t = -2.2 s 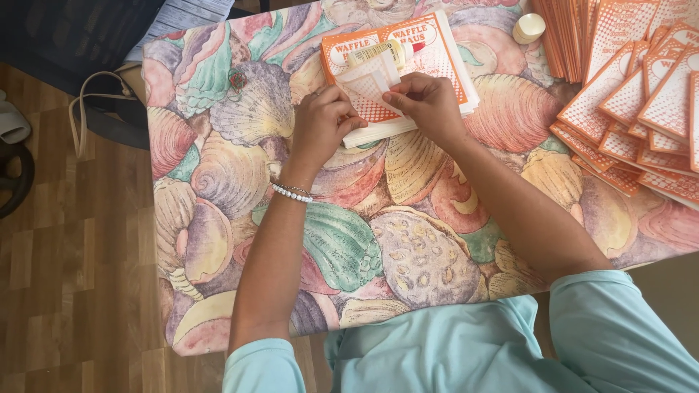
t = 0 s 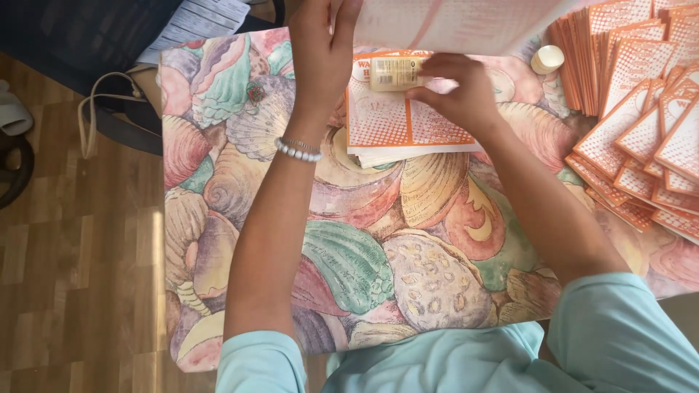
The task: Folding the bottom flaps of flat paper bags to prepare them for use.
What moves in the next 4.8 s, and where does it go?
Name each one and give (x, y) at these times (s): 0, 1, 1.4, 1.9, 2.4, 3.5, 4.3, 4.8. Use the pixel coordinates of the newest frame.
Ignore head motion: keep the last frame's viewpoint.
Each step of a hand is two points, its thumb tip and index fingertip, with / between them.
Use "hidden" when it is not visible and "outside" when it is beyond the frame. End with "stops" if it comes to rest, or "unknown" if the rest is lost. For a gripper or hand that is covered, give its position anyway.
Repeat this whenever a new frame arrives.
orange and white printed paper bag sheet: (448, 20) (417, 147) (417, 149) (413, 149) (417, 154) (442, 273) (435, 240) (433, 243)
left hand: outside/(333, 30) (348, 156)/(354, 153) (347, 158)/(355, 151) (351, 161)/(356, 153) (352, 162)/(357, 154) (367, 233)/(358, 210) (373, 195)/(376, 196) (372, 196)/(375, 200)
right hand: (413, 89)/(423, 74) (456, 160)/(471, 135) (460, 157)/(481, 115) (460, 157)/(474, 134) (457, 160)/(475, 132) (417, 203)/(419, 203) (411, 190)/(408, 186) (435, 189)/(438, 189)

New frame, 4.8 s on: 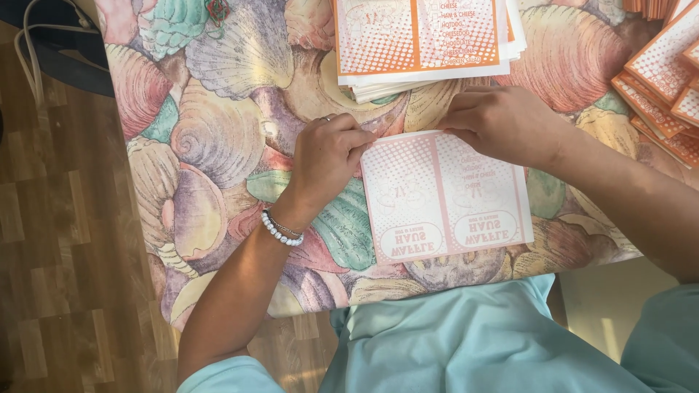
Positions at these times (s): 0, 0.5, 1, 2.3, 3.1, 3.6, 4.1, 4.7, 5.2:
left hand: (370, 141)/(372, 145) (371, 136)/(383, 135) (376, 152)/(380, 154) (383, 164)/(402, 144) (390, 174)/(397, 143) (392, 176)/(400, 144) (392, 175)/(401, 144) (392, 173)/(408, 141) (392, 170)/(417, 137)
right hand: (446, 128)/(449, 128) (450, 138)/(445, 139) (450, 146)/(434, 141) (451, 147)/(422, 141) unknown

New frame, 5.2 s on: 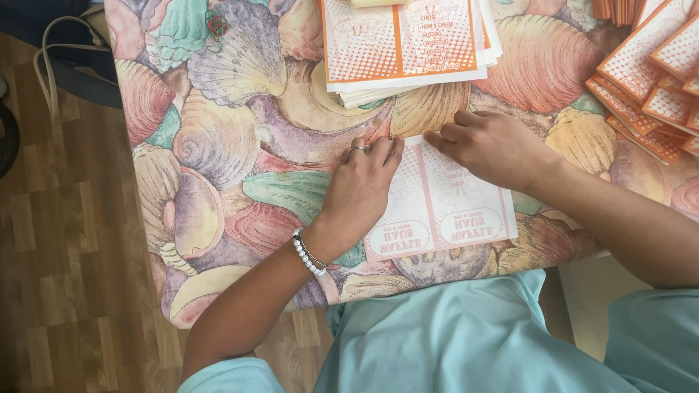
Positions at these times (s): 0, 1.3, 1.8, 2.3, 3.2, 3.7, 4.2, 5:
orange and white printed paper bag sheet: (429, 193) (429, 197) (429, 195) (428, 192) (430, 197) (429, 192) (425, 192) (440, 119)
left hand: (377, 171)/(400, 139) (402, 164)/(429, 134) (403, 169)/(427, 133) (402, 164)/(433, 133) (369, 169)/(385, 145) (390, 153)/(392, 142) (443, 155)/(434, 136) (391, 130)/(394, 128)
right hand: (448, 145)/(441, 142) (481, 140)/(451, 134) (492, 139)/(463, 134) (505, 138)/(487, 132) (413, 150)/(412, 152) (485, 130)/(482, 134) (535, 95)/(518, 89) (453, 105)/(475, 27)

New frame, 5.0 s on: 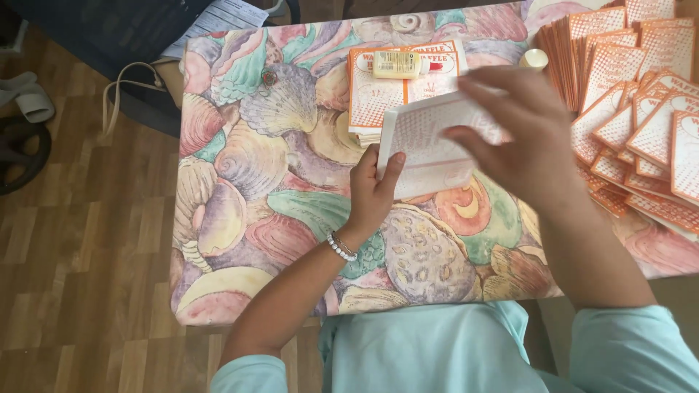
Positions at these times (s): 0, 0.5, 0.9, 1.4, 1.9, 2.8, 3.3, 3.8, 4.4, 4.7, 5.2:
orange and white printed paper bag sheet: (437, 144) (464, 194) (431, 232) (433, 230) (431, 231) (431, 229) (431, 232) (434, 229) stops
left hand: (401, 154)/(401, 156) (425, 193)/(407, 206) (383, 198)/(378, 181) (391, 206)/(378, 178) (391, 207)/(380, 174) (390, 206)/(379, 177) (392, 199)/(386, 155) (407, 205)/(400, 171) (419, 205)/(401, 172) (418, 205)/(403, 174) (417, 204)/(407, 175)
right hand: (446, 127)/(461, 82) (405, 121)/(406, 123) (381, 170)/(378, 166) (384, 173)/(382, 168) (394, 182)/(391, 182) (405, 183)/(401, 182) (405, 184)/(395, 181) (470, 172)/(457, 175) (460, 181)/(447, 178) (458, 185)/(443, 180) (462, 186)/(440, 179)

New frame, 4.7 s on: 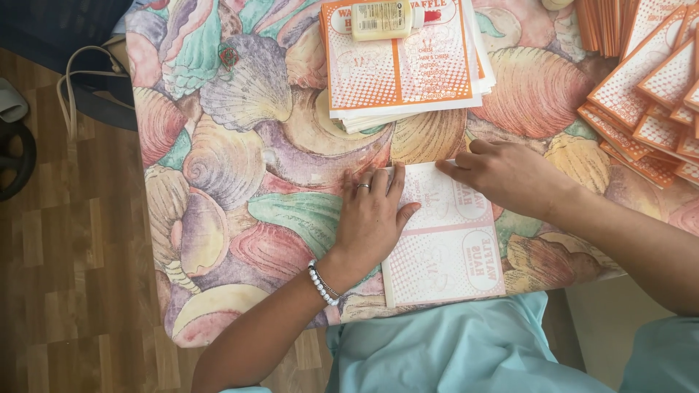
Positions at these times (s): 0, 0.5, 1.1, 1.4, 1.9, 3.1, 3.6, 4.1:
orange and white printed paper bag sheet: (441, 230) (444, 230) (446, 231) (446, 229) (444, 229) (441, 230) (451, 181) (455, 124)
left hand: (420, 204)/(400, 165) (420, 202)/(406, 167) (420, 203)/(413, 166) (418, 203)/(420, 165) (418, 203)/(418, 166) (407, 197)/(403, 170) (400, 164)/(384, 156) (385, 151)/(383, 137)
right hand: (468, 174)/(450, 168) (472, 174)/(445, 167) (472, 173)/(443, 165) (473, 171)/(458, 167) (487, 164)/(487, 168) (475, 169)/(470, 169) (466, 146)/(469, 86) (465, 124)/(479, 113)

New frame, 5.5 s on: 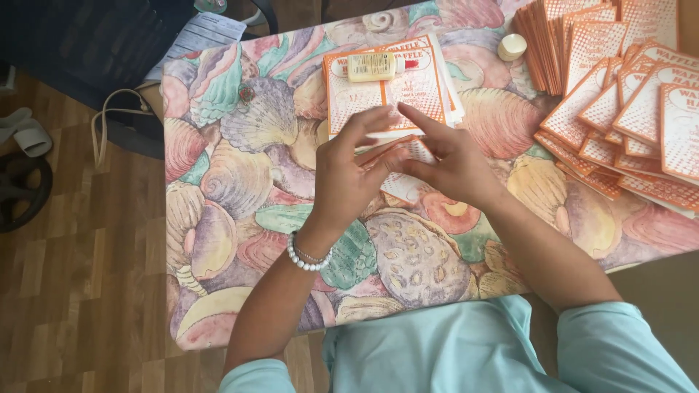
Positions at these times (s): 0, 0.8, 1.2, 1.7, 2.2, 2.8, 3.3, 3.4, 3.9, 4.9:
orange and white printed paper bag sheet: (402, 166) (423, 163) (419, 167) (409, 159) (395, 173) (406, 173) (420, 186) (416, 176) (395, 159) (420, 197)
left hand: (410, 152)/(392, 114) (394, 149)/(399, 136) (395, 146)/(399, 137) (386, 141)/(395, 136) (381, 146)/(386, 144) (384, 151)/(383, 143) (385, 150)/(388, 143) (380, 146)/(383, 140) (356, 163)/(356, 159) (390, 223)/(392, 190)
right hand: (403, 167)/(408, 104) (413, 162)/(427, 142) (410, 164)/(425, 148) (438, 158)/(449, 138) (418, 187)/(422, 173) (443, 163)/(450, 158) (442, 134)/(445, 122) (421, 139)/(432, 115) (382, 177)/(389, 180) (423, 226)/(424, 223)

